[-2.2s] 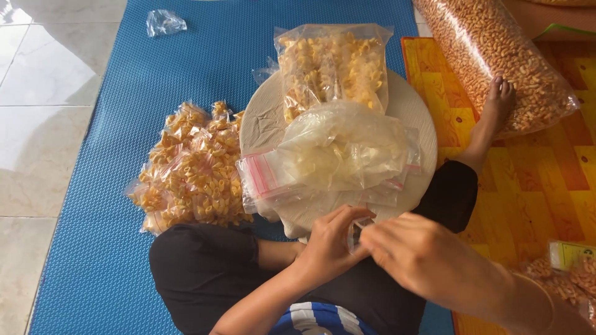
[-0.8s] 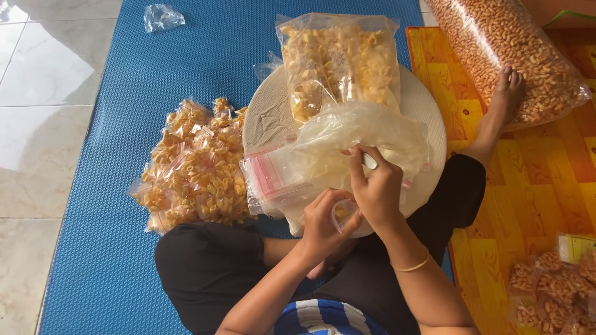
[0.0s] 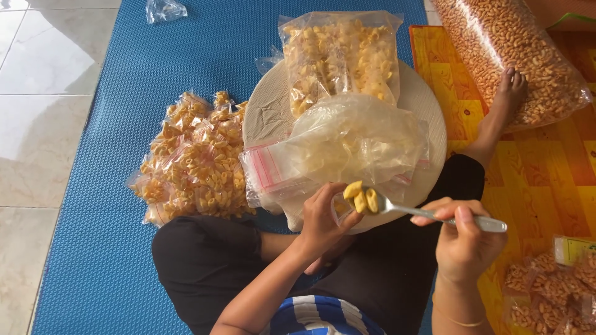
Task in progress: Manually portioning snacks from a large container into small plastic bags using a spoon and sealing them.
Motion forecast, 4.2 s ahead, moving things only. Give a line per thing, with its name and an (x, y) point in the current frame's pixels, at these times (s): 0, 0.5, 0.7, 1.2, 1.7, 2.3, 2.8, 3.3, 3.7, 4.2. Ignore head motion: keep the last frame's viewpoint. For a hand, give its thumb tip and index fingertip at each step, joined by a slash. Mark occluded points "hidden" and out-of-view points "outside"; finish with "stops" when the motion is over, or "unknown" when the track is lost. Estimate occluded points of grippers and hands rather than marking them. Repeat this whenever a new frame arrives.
metal spoon: (424, 213) (388, 225) (373, 239) (403, 250) (412, 262) (366, 154) (350, 139) (357, 151) (372, 156) (426, 206)
small clear zip bag: (346, 209) (354, 215) (355, 224) (359, 233) (358, 231) (347, 213) (345, 212) (344, 210) (346, 208) (349, 209)
left hand: (359, 213)/(347, 187) (371, 224)/(360, 196) (373, 231)/(367, 209) (381, 243)/(378, 219) (377, 242)/(373, 218) (370, 209)/(359, 199) (367, 212)/(359, 200) (361, 214)/(353, 199) (366, 209)/(358, 199) (365, 210)/(358, 193)
right hand: (458, 213)/(442, 218) (393, 234)/(394, 236) (369, 262)/(368, 244) (412, 283)/(405, 263) (419, 296)/(412, 276) (369, 165)/(362, 164) (340, 135)/(345, 161) (347, 148)/(344, 150) (384, 158)/(369, 156) (455, 209)/(438, 207)

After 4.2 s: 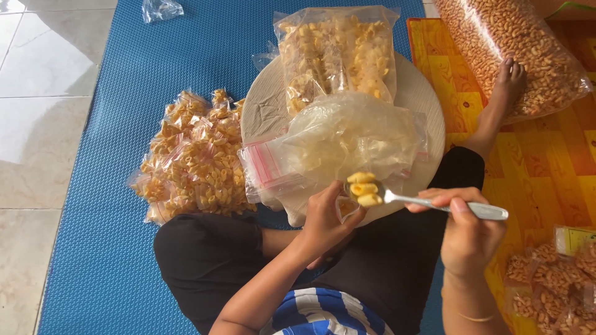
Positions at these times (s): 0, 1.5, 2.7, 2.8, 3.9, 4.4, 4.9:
metal spoon: (424, 202) (393, 160) (369, 155) (373, 155) (398, 246) (405, 252) (427, 256)
small clear zip bag: (347, 207) (342, 204) (341, 205) (341, 205) (347, 218) (349, 223) (352, 229)
left hand: (363, 207)/(356, 190) (364, 207)/(354, 193) (363, 207)/(353, 192) (363, 206)/(354, 192) (369, 234)/(370, 209) (368, 241)/(372, 216) (356, 213)/(362, 180)
right hand: (453, 204)/(437, 202) (404, 179)/(399, 163) (378, 155)/(363, 153) (385, 156)/(368, 157) (410, 285)/(399, 262) (422, 288)/(406, 266) (440, 229)/(426, 238)

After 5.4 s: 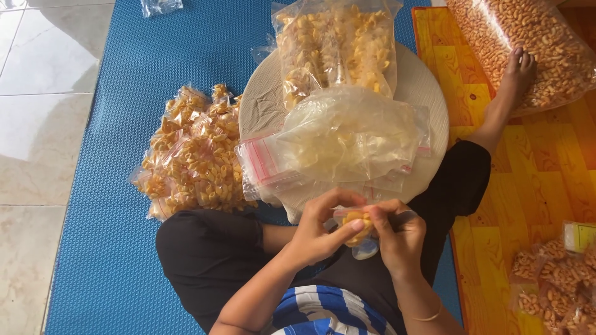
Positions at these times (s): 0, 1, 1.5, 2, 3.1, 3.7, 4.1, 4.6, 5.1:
metal spoon: (372, 244) (398, 263) (417, 266) (420, 262) (411, 245) (402, 228) (397, 226) hidden hidden
small clear zip bag: (356, 226) (359, 252) (152, 146) (195, 153) hidden hidden hidden hidden hidden
small clear zip bag: hidden (348, 201) (348, 201) (348, 201) (343, 201) (352, 219) (352, 221) (354, 228) (346, 217)
left hand: (360, 225)/(363, 207) (346, 242)/(361, 238) (134, 155)/(137, 149) (211, 168)/(210, 158) (335, 212)/(338, 203) (340, 225)/(341, 216) (345, 227)/(352, 219) (350, 237)/(349, 234) (354, 231)/(340, 234)
right hand: (372, 212)/(368, 218) (381, 252)/(386, 254) (410, 256)/(404, 258) (397, 252)/(396, 254) (386, 236)/(386, 237) (374, 216)/(376, 213) (367, 215)/(376, 220) (363, 220)/(374, 210) (351, 228)/(356, 223)

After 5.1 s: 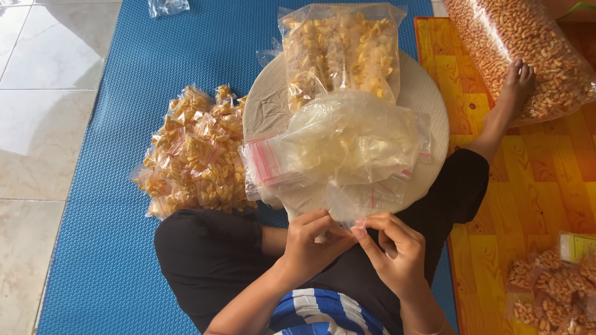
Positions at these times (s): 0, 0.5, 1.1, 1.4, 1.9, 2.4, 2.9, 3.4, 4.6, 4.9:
metal spoon: hidden hidden (383, 253) (375, 244) (374, 250) (491, 219) (353, 175) hidden (414, 211) (398, 229)
small clear zip bag: (348, 221) (350, 208) (359, 207) (358, 210) (368, 243) (349, 214) (347, 216) (345, 214) (345, 210) (349, 211)
left hand: (356, 236)/(342, 239) (355, 230)/(346, 235) (362, 225)/(359, 221) (366, 241)/(369, 231) (370, 234)/(385, 218) (362, 218)/(359, 203) (368, 221)/(356, 201) (364, 223)/(353, 203) (361, 208)/(353, 193) (361, 219)/(357, 192)
right hand: (353, 233)/(358, 228) (361, 236)/(368, 238) (367, 232)/(364, 216) (367, 243)/(361, 201) (370, 251)/(365, 235) (579, 277)/(499, 185) (337, 159)/(342, 149) (326, 145)/(331, 155) (435, 220)/(408, 217) (407, 247)/(393, 242)

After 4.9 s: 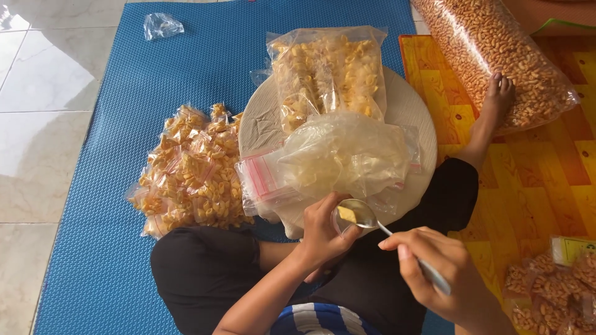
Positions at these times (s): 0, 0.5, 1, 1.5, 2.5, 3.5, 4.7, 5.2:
metal spoon: (391, 235) (374, 194) (365, 182) (357, 171) (386, 240) (354, 179) (353, 168) (403, 218)
right hand: (400, 253)/(387, 248) (385, 222)/(373, 193) (324, 163)/(336, 175) (343, 162)/(338, 165) (395, 264)/(397, 255) (349, 184)/(342, 171) (351, 170)/(346, 168) (428, 226)/(416, 226)

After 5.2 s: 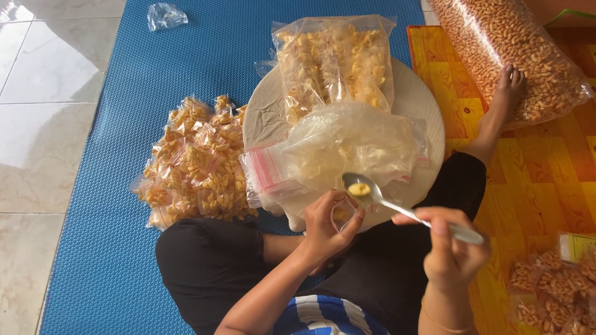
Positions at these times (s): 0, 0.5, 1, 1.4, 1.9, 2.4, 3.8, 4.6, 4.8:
metal spoon: (408, 213) (386, 235) (390, 247) (415, 213) (387, 186) (362, 161) (385, 248) (347, 159) hidden
left hand: (360, 211)/(352, 199) (369, 217)/(355, 201) (375, 221)/(361, 210) (372, 218)/(359, 208) (373, 215)/(354, 204) (371, 216)/(356, 205) (372, 227)/(360, 211) (366, 217)/(353, 204) (362, 217)/(347, 205)
right hand: (433, 221)/(422, 221) (397, 254)/(392, 241) (399, 279)/(388, 259) (436, 243)/(436, 227) (337, 155)/(345, 162) (371, 161)/(353, 156) (405, 284)/(387, 259) (348, 168)/(339, 160) (335, 155)/(338, 158)

